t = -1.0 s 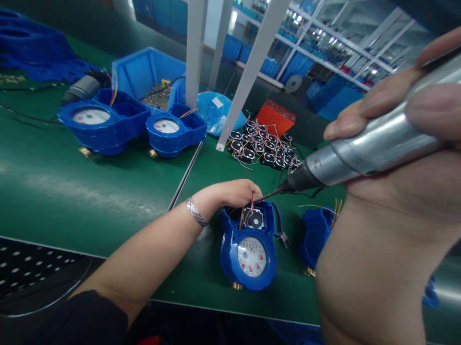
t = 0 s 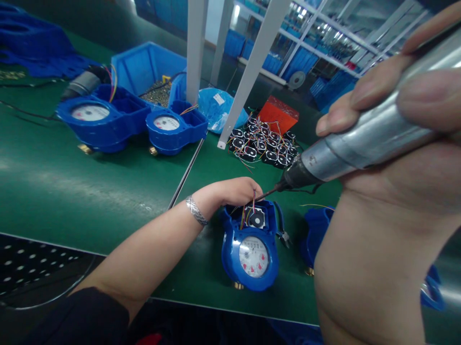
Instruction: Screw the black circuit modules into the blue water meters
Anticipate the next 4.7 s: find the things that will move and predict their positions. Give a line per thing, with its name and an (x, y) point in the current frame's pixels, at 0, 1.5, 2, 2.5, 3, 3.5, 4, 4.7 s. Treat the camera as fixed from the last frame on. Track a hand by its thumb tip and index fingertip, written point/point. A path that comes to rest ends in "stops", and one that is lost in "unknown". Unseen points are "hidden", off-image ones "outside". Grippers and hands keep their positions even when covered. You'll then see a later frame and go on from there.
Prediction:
silver and black electric screwdriver: (367, 139) hidden (406, 152) (301, 175) (275, 180) (306, 195) stops
blue water meter: (251, 245) (250, 250) (250, 251) (249, 251) (252, 251) (256, 252) (266, 214) (275, 213)
left hand: (258, 204)/(255, 206) (258, 223)/(261, 212) (259, 223)/(262, 213) (258, 223)/(261, 212) (258, 210)/(251, 186) (245, 227)/(247, 224) (273, 214)/(257, 193) (271, 239)/(253, 222)

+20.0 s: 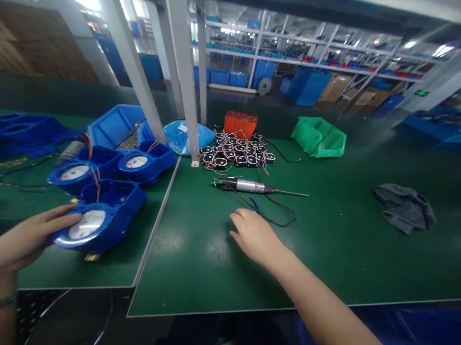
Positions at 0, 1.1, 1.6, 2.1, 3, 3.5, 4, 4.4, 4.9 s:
blue water meter: (97, 218) (236, 242) (241, 239) stops
blue-handled cutting pliers: (256, 206) hidden (280, 205) (276, 214) (270, 228) stops
black circuit module with wires: hidden hidden hidden hidden (266, 157) (265, 160) (261, 166) (250, 186) (249, 203)
right hand: (233, 234)/(232, 223) (260, 261)/(256, 226) (280, 207)/(277, 184) (258, 211)/(251, 200) (249, 170)/(255, 167) (262, 169)/(269, 164) (261, 171)/(264, 162) (255, 199)/(251, 182) (254, 213)/(247, 200)

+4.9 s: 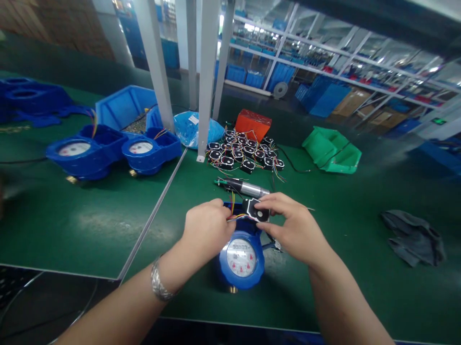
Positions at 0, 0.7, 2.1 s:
black circuit module with wires: (256, 211) (246, 216) (245, 220)
left hand: (234, 216)/(226, 224) (222, 206)/(228, 205) (244, 221)/(241, 212)
right hand: (259, 223)/(253, 208) (250, 227)/(241, 213) (254, 211)/(252, 195)

